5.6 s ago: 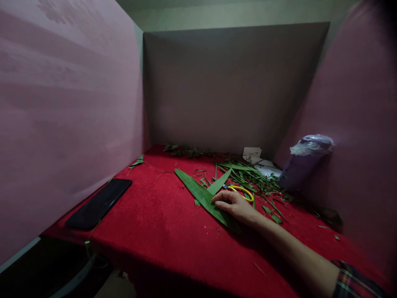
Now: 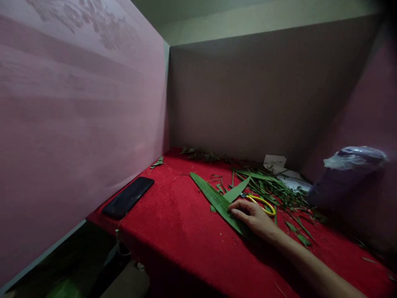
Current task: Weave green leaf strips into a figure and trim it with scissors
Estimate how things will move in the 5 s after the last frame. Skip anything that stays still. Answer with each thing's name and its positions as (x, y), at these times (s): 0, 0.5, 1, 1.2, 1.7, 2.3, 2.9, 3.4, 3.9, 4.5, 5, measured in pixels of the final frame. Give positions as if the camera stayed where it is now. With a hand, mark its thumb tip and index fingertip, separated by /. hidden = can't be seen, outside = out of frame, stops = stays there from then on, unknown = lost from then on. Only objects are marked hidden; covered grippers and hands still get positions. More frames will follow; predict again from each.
long narrow green leaf: (220, 204) (220, 204) (220, 204) (220, 204) (220, 204) (220, 204) (220, 204) (232, 206) (233, 217) (220, 179) (235, 229)
broad green leaf with pale midrib: hidden hidden hidden (188, 266) (229, 230) (222, 219) (222, 210) (220, 214) (220, 219) (221, 232) (220, 219)
right hand: (231, 210)/(230, 212) (232, 211)/(230, 212) (234, 208)/(231, 204) (238, 238)/(219, 209) (231, 232)/(223, 221) (228, 208)/(225, 205) (246, 198)/(245, 186) (240, 207)/(238, 209) (233, 217)/(236, 213) (230, 211)/(231, 209) (231, 216)/(232, 213)

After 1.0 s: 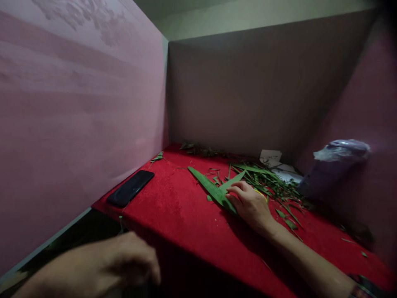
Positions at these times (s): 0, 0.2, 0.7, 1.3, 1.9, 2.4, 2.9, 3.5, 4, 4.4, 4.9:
long narrow green leaf: (216, 194) (216, 194) (216, 194) (216, 194) (216, 194) (226, 195) (227, 205) (216, 170) (228, 215) (230, 217) (231, 222)
broad green leaf with pale midrib: hidden (184, 235) (222, 212) (216, 205) (216, 197) (215, 202) (215, 207) (216, 217) (215, 206) (216, 197) (217, 196)
left hand: (151, 270)/(164, 278) (195, 194)/(208, 201) (214, 144)/(214, 144) (211, 169)/(208, 165) (199, 151)/(194, 144) (206, 194)/(205, 182) (211, 189)/(207, 178) (219, 190)/(211, 188) (210, 177)/(204, 178) (207, 175)/(202, 174) (206, 176)/(202, 173)
right hand: (228, 196)/(225, 193) (228, 216)/(213, 194) (223, 213)/(217, 206) (222, 195)/(220, 194) (239, 186)/(239, 176) (234, 196)/(233, 197) (228, 205)/(231, 201) (224, 199)/(225, 198) (225, 203)/(227, 201) (230, 209)/(227, 203) (231, 207)/(227, 202)

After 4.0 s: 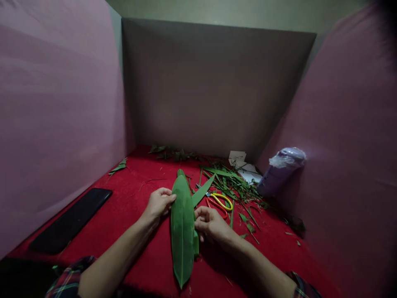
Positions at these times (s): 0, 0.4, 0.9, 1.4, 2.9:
long narrow green leaf: (195, 238) (197, 239) (198, 246) stops
broad green leaf with pale midrib: (182, 228) (184, 216) (186, 215) (186, 212) (184, 210)
left hand: (178, 194)/(171, 195) (176, 190)/(171, 188) (175, 190)/(171, 187) stops

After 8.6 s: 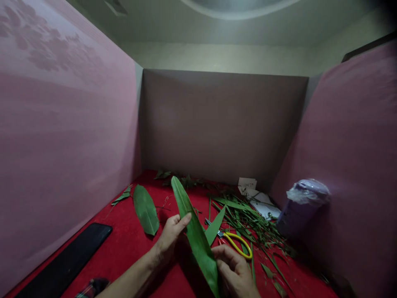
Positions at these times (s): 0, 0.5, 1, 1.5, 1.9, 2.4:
long narrow green leaf: (195, 233) (198, 243) (197, 250) (199, 249) (200, 253) (201, 265)
right hand: (214, 256)/(211, 255) (209, 265)/(215, 271) (209, 266)/(215, 272) (209, 262)/(217, 270) (209, 260)/(214, 266) (218, 244)/(215, 255)

